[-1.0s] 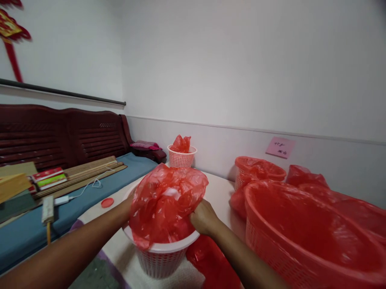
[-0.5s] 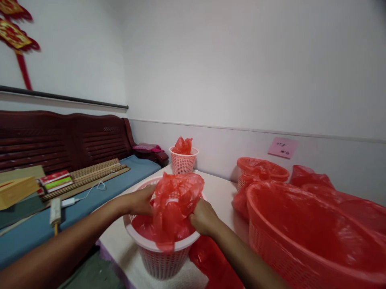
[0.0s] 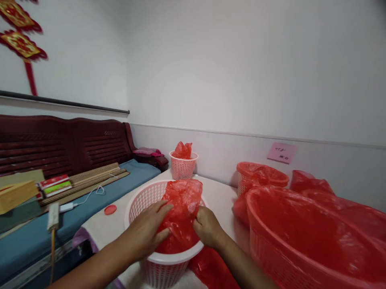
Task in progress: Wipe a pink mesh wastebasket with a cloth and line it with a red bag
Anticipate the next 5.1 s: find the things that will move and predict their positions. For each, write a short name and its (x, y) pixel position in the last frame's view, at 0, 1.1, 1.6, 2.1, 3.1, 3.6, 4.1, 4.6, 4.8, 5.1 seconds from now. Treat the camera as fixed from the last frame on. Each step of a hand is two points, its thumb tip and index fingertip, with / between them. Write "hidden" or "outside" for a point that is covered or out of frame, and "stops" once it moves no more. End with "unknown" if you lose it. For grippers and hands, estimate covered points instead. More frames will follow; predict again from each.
pale pink mesh wastebasket: (163, 239) (163, 179) (164, 177) (160, 178) stops
red plastic bag: (178, 213) (166, 164) stops
crumpled red plastic bag: (210, 267) (210, 267) (210, 267) (210, 267) (210, 267) (210, 267) (209, 243) (193, 248) stops
crumpled red plastic bag: hidden outside outside outside outside outside outside (242, 272) (245, 272) (234, 266)
left hand: (167, 232)/(172, 213) (156, 176)/(153, 177) (160, 176)/(156, 167) unknown

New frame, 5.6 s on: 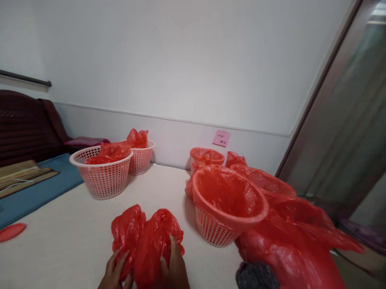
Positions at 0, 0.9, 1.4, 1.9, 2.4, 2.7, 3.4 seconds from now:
pink mesh wastebasket: (226, 209) (228, 221) (233, 237) (218, 258) (210, 250) (208, 255) outside
red plastic liner bag: (229, 194) (233, 196) (239, 208) (227, 229) (218, 228) (217, 231) (216, 253)
crumpled red plastic bag: (128, 231) (103, 261) stops
small crumpled red plastic bag: (150, 253) (140, 271) stops
crumpled red plastic bag: (169, 230) outside outside outside outside outside hidden
right hand: (164, 256)/(170, 233) (236, 224)/(231, 227) (243, 248)/(237, 254) (225, 275)/(221, 286) (211, 280)/outside outside outside

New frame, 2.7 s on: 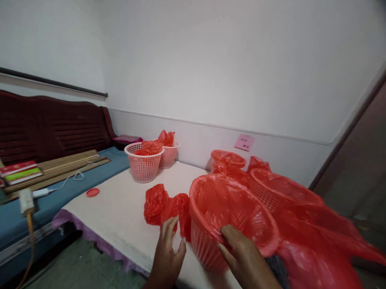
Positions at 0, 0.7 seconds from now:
pink mesh wastebasket: (224, 225) (228, 254)
left hand: (179, 237)/(178, 220) (205, 234)/(203, 208)
right hand: (221, 243)/(222, 247) (242, 232)/(246, 248)

